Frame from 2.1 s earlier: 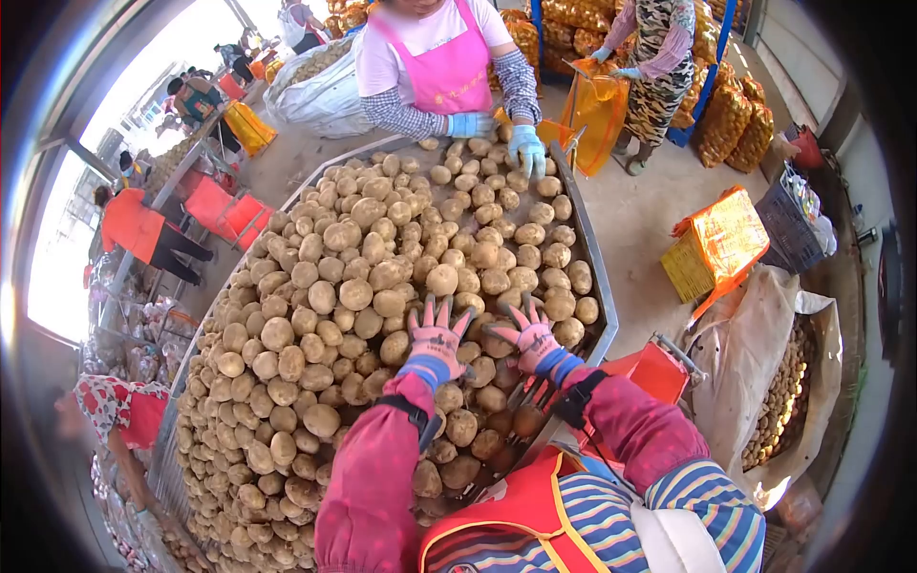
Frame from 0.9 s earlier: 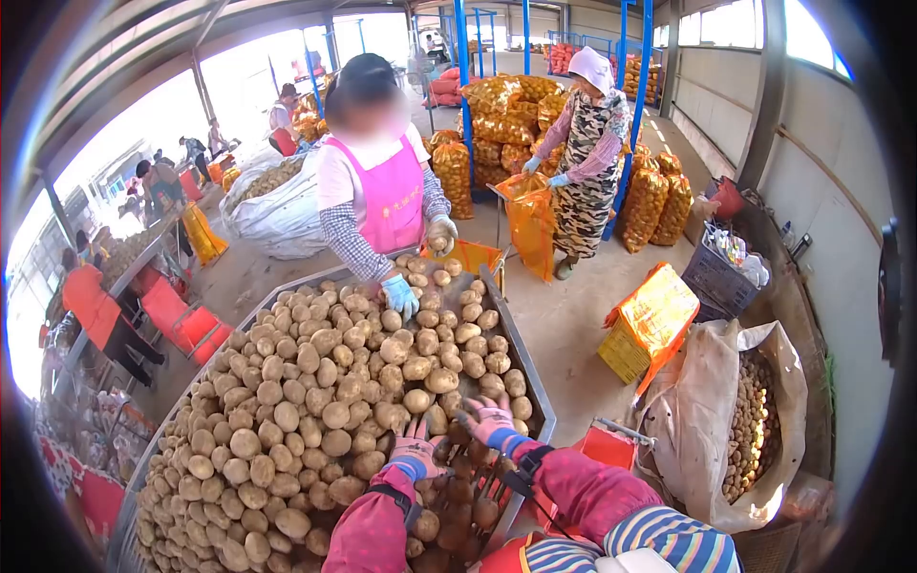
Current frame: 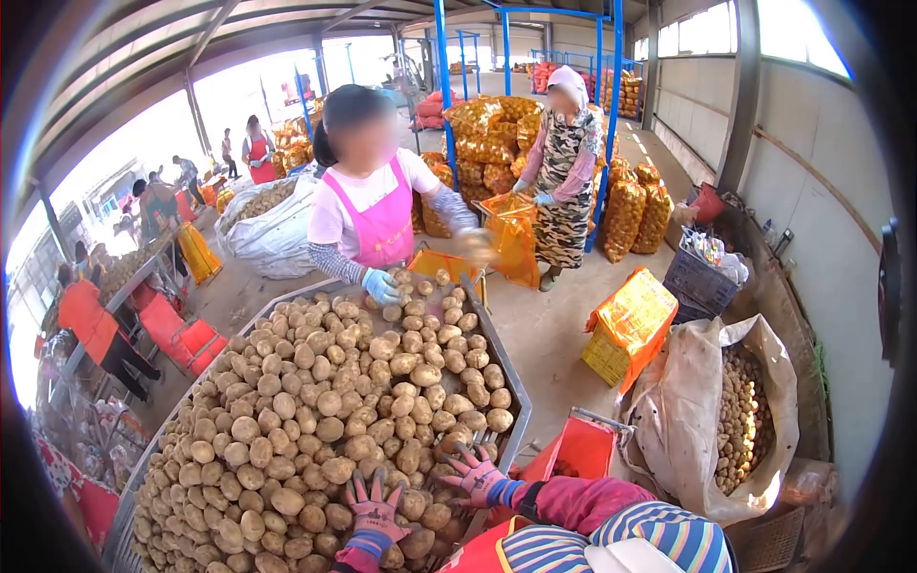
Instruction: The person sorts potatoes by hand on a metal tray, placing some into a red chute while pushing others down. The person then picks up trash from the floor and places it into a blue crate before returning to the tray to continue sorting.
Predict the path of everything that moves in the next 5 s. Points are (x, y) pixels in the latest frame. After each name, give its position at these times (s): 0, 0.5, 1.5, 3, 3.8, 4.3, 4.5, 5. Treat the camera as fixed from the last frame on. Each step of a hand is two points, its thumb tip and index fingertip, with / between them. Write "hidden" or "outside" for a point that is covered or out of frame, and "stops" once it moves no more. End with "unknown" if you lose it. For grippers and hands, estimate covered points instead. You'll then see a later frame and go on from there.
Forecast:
oblong rough potato: hidden hidden hidden (384, 516) (369, 411) (410, 427) (422, 427) (479, 433)
left hand: (414, 530)/(397, 486) (416, 522)/(401, 481) (446, 448)/(439, 415) (381, 514)/(372, 503) (382, 544)/(359, 519) (383, 542)/(357, 518) (384, 541)/(358, 519) (383, 537)/(362, 512)
right hand: (458, 504)/(441, 476) (445, 477)/(430, 448) (454, 397)/(448, 370) (372, 491)/(373, 498) (379, 423)/(367, 393) (414, 402)/(396, 401) (431, 395)/(410, 400) (495, 418)/(471, 420)

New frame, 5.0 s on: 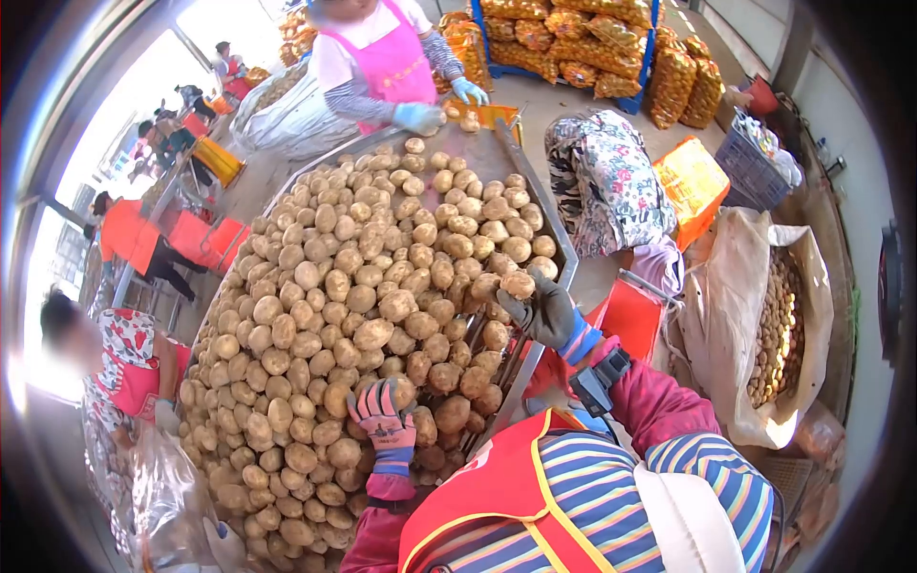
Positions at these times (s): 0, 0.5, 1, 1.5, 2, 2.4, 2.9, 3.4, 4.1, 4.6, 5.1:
oblong rough potato: (517, 285) (573, 299) (706, 354) hidden hidden hidden hidden hidden hidden hidden hidden
left hand: (412, 411)/(389, 383) (418, 403)/(402, 368) (427, 392)/(416, 364) (424, 393)/(402, 372) (408, 358)/(387, 317) (427, 312)/(430, 276) (454, 312)/(445, 271) (454, 431)/(444, 387) (411, 519)/(418, 494) (438, 489)/(430, 467) (447, 468)/(401, 432)
right hand: (535, 267)/(508, 270) (589, 283)/(558, 295) (718, 350)/(714, 348) (544, 354)/(534, 336) (484, 350)/(480, 302) (465, 309)/(460, 265) (471, 263)/(465, 228) (489, 355)/(475, 316) (487, 351)/(478, 322) (375, 399)/(344, 373) (390, 402)/(365, 372)

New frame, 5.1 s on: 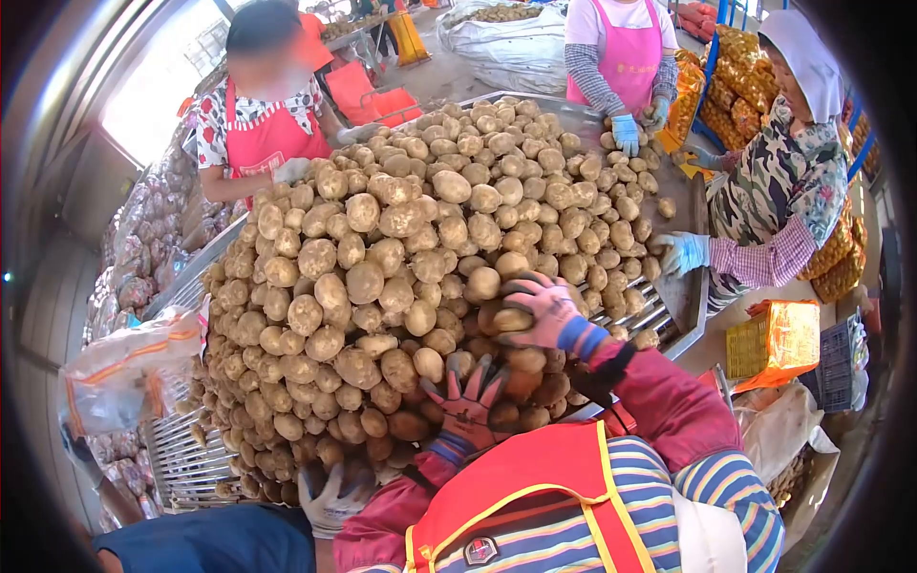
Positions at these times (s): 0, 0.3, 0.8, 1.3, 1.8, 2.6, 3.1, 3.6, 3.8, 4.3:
left hand: (510, 430)/(499, 372) (550, 392)/(538, 338) (508, 405)/(499, 363) (521, 381)/(535, 338) (560, 291)/(570, 247) (548, 270)/(549, 244) (545, 412)/(565, 371) (524, 451)/(540, 427) (529, 449)/(541, 428) (528, 451)/(539, 420)
right hand: (512, 341)/(508, 300) (576, 317)/(579, 280) (620, 349)/(642, 318) (577, 389)/(563, 338) (585, 305)/(605, 276) (589, 273)/(586, 256) (595, 354)/(595, 344) (606, 359)/(610, 338) stops

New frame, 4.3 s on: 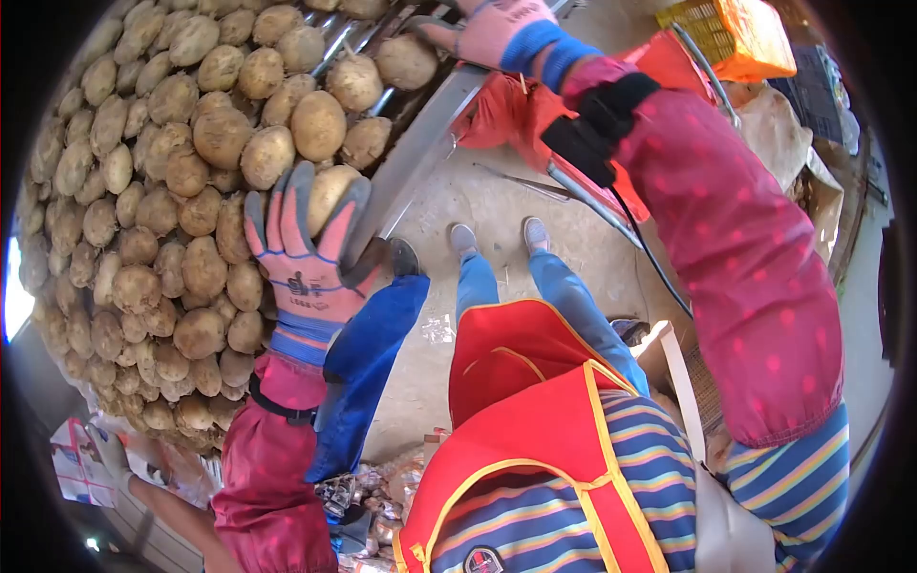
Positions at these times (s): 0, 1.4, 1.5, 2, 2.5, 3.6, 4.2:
smooth oval potato: hidden hidden hidden hidden hidden (559, 352) (575, 369)
left hand: (377, 257)/(350, 198) (353, 250)/(377, 187) (372, 279)/(395, 212) (580, 372)/(586, 355) (569, 380)/(559, 387) (572, 363)/(559, 357) (577, 368)/(573, 362)
right hand: (424, 26)/outside (527, 451)/(521, 445) (523, 453)/(516, 446) (535, 442)/(529, 437) (526, 385)/(523, 388) (559, 352)/(559, 351) (605, 335)/(593, 328)

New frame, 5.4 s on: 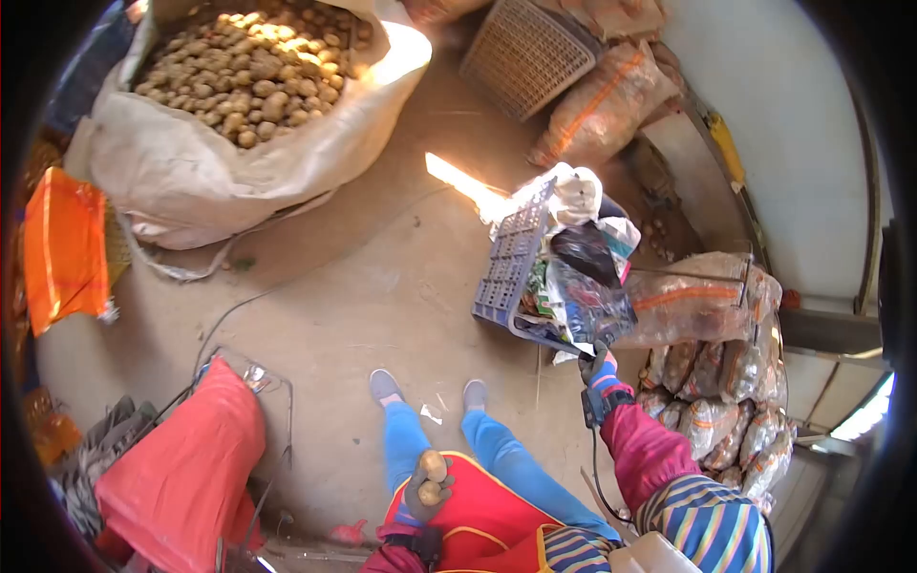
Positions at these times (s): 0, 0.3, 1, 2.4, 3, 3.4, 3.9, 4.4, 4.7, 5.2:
black plastic bag: (587, 279) (593, 298) hidden hidden hidden hidden hidden hidden hidden hidden
smooth oval potato: (433, 466) (385, 535) hidden hidden hidden hidden hidden hidden hidden hidden
small round potato: (430, 493) (397, 562) hidden hidden hidden hidden hidden hidden hidden hidden
left hand: (414, 468)/(430, 458) (373, 544)/(386, 529) unknown
right hand: (594, 335)/(588, 336) (524, 347)/(514, 351) outside outside unknown

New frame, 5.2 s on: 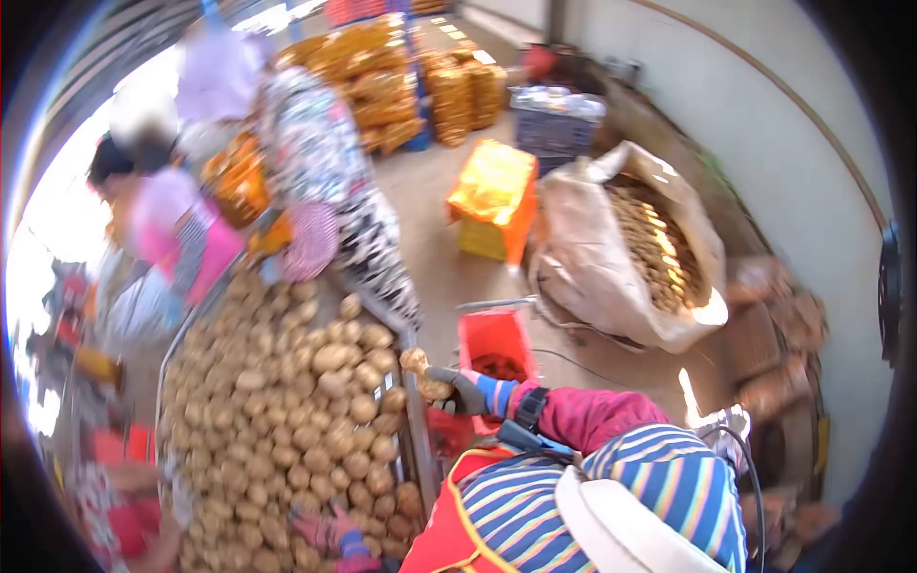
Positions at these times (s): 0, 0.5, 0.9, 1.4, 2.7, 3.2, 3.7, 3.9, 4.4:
right hand: (432, 367)/(426, 383) (567, 247)/(560, 234) (392, 461)/(362, 441) (396, 477)/(353, 469) (380, 408)/(363, 381) (385, 404)/(366, 377) (405, 485)/(364, 479) (420, 499)/(384, 508) (377, 424)/(352, 406)

